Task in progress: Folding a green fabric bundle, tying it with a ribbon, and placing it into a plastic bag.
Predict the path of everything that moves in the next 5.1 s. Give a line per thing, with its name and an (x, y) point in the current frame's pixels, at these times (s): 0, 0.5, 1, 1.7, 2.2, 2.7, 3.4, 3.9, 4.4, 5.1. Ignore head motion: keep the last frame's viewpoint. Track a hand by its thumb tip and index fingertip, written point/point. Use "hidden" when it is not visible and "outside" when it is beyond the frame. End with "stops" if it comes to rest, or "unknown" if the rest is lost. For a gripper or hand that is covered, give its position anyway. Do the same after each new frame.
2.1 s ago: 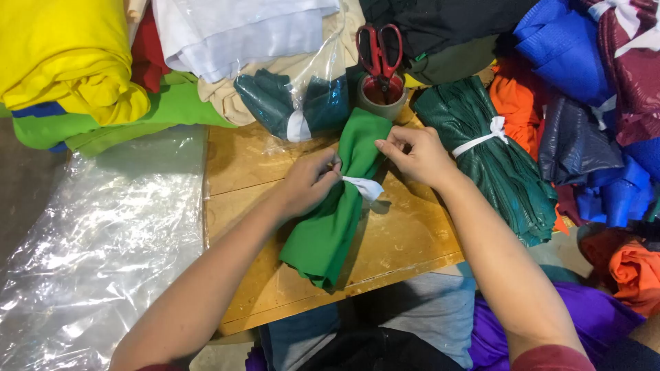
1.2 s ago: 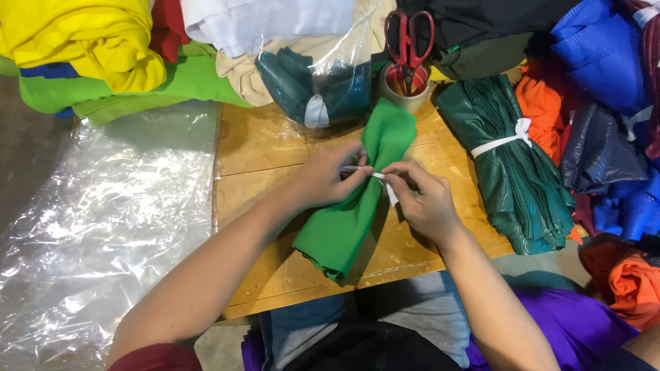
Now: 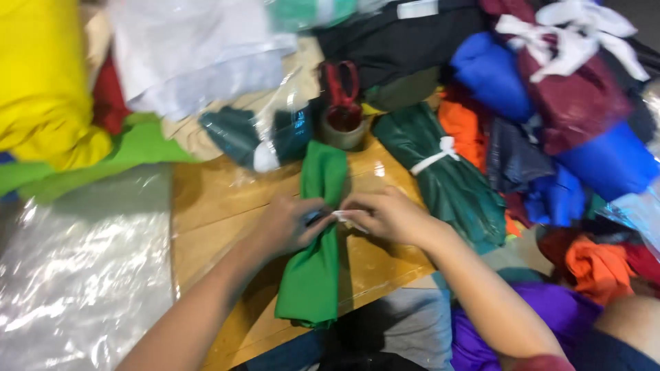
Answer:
bright green fabric bundle: (318, 235) (320, 234) (320, 226) (326, 226) (325, 227) (323, 227) (324, 230) (336, 232) (339, 229) (337, 224)
white ribbon: (338, 215) (334, 210) (326, 198) (336, 198) (335, 200) (337, 202) (340, 211) (348, 211) (340, 205) (338, 200)
left hand: (330, 219)/(330, 216) (334, 214)/(336, 212) (324, 202)/(326, 206) (329, 203)/(337, 197) (327, 205)/(333, 198) (326, 207)/(334, 197) (328, 210)/(333, 202) (331, 205)/(338, 200) (328, 199)/(334, 199) (324, 195)/(327, 188)
right hand: (344, 215)/(339, 211) (333, 216)/(341, 219) (315, 189)/(343, 197) (347, 170)/(361, 193) (341, 167)/(359, 188) (340, 167)/(348, 161) (331, 210)/(334, 203) (354, 212)/(354, 218) (347, 202)/(345, 209) (351, 192)/(333, 195)

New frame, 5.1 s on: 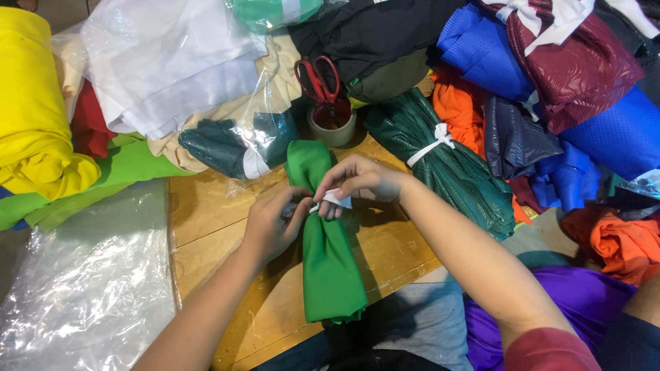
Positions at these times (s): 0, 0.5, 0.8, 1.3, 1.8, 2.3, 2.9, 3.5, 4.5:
white ribbon: (322, 204) (317, 206) (319, 205) (321, 206) (309, 211) (318, 209) (333, 200) (333, 200) (327, 196)
left hand: (308, 200)/(310, 192) (307, 203)/(311, 198) (306, 203)/(310, 197) (308, 203)/(312, 198) (295, 188)/(294, 185) (304, 157)/(304, 157) (338, 200)/(328, 198) (338, 203)/(333, 198) (323, 196)/(318, 187)
right hand: (332, 195)/(315, 199) (324, 193)/(317, 195) (324, 189)/(320, 195) (322, 188)/(324, 197) (328, 197)/(318, 199) (329, 189)/(325, 195) (337, 191)/(329, 178) (344, 177)/(336, 170) (319, 188)/(321, 184)

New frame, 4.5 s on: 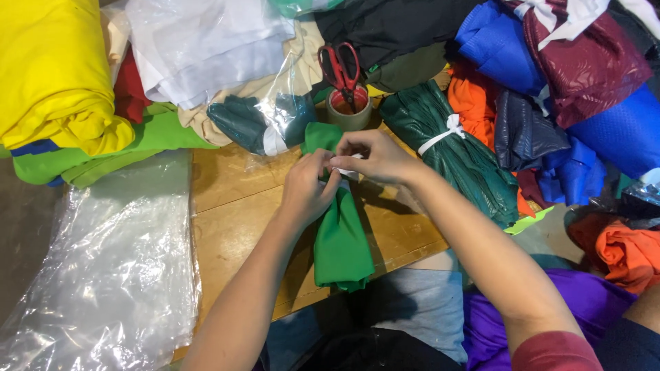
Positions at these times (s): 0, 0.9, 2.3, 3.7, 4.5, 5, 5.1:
left hand: (336, 172)/(332, 163) (335, 167)/(334, 165) (342, 172)/(335, 177) (346, 174)/(343, 174) (339, 176)/(330, 172) (329, 193)/(322, 180) (326, 190)/(324, 181)
right hand: (333, 163)/(335, 160) (341, 171)/(339, 164) (341, 171)/(346, 180) (348, 168)/(347, 166) (346, 177)/(343, 164) (348, 174)/(345, 172) (350, 175)/(343, 170)

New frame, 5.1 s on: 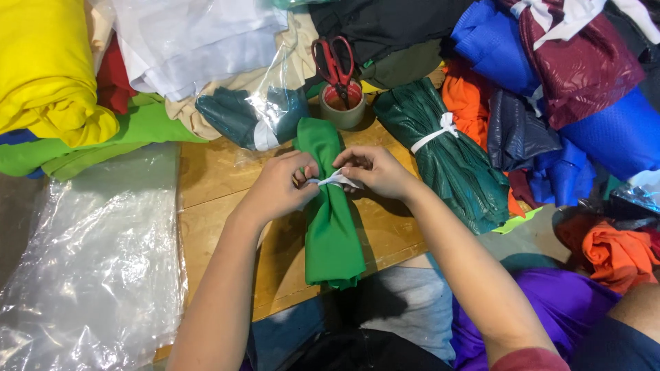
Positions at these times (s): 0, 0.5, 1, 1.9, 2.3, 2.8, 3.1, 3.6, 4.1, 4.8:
bright green fabric bundle: (330, 200) (333, 201) (334, 201) (344, 205) (352, 210) (376, 197) (375, 194) (368, 193) stops
white ribbon: (333, 179) (338, 180) (337, 178) (344, 181) (354, 184) (372, 161) (368, 165) (345, 164) (350, 167) (355, 160)
left hand: (317, 187)/(314, 178) (329, 175)/(338, 170) (344, 182)/(341, 180) (346, 184)/(344, 180) (355, 190)/(351, 188) (369, 173)/(362, 177) (366, 174)/(361, 167) (346, 152)/(341, 142) (349, 146)/(349, 147) (350, 151)/(346, 142)
right hand: (342, 172)/(335, 168) (350, 169)/(345, 180) (344, 180)/(352, 189) (354, 170)/(361, 179) (359, 161)/(370, 171) (367, 148)/(371, 159) (372, 139)/(372, 155) (357, 157)/(355, 154) (356, 162)/(355, 156) (355, 156)/(356, 156)

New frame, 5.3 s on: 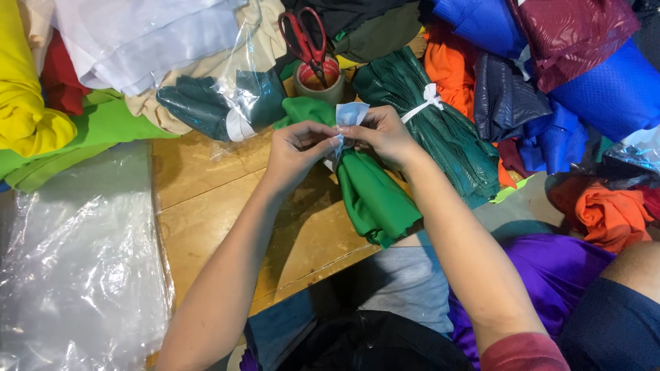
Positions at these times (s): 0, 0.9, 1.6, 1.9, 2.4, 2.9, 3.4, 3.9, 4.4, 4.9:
white ribbon: (341, 136) (344, 135) (346, 136) (344, 137) (343, 137) (338, 142) (339, 143) (339, 148) stops
left hand: (341, 142)/(338, 131) (340, 143)/(332, 137) (348, 144)/(347, 141) (343, 142)/(330, 130) (341, 143)/(343, 130) (337, 144)/(339, 141) (335, 145)/(339, 140) (333, 153)/(335, 146) (335, 150)/(334, 144) (327, 144)/(326, 139)
right hand: (339, 131)/(341, 128) (337, 140)/(343, 129) (342, 134)/(342, 125) (341, 140)/(342, 129) (339, 143)/(341, 130) (336, 146)/(337, 133) (337, 150)/(338, 137) (346, 146)/(342, 139) (343, 148)/(334, 135) (338, 152)/(332, 141)

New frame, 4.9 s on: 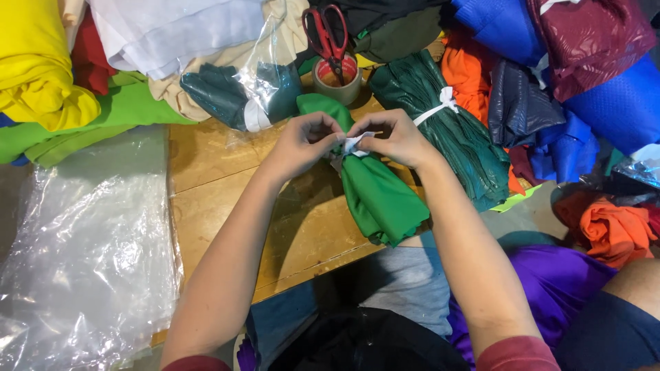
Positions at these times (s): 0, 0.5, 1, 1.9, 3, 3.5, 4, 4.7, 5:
bright green fabric bundle: (363, 168) (364, 168) (363, 168) (364, 169) (359, 167) (361, 171) (372, 158) (379, 185) (335, 189)
white ribbon: (352, 145) (356, 143) (352, 145) (347, 147) (349, 148) (353, 149) (368, 139) (368, 159) (327, 163)
left hand: (344, 137)/(343, 132) (354, 145)/(351, 137) (347, 153)/(346, 138) (331, 138)/(333, 146) (317, 144)/(313, 163) (342, 147)/(334, 174) (348, 148)/(359, 146) (274, 100)/(316, 112) (335, 140)/(348, 127)
right hand: (354, 146)/(348, 135) (356, 148)/(355, 139) (358, 148)/(355, 138) (364, 142)/(360, 135) (382, 112)/(366, 113) (343, 176)/(351, 132) (389, 177)/(365, 157) (353, 183)/(309, 197) (355, 172)/(314, 185)

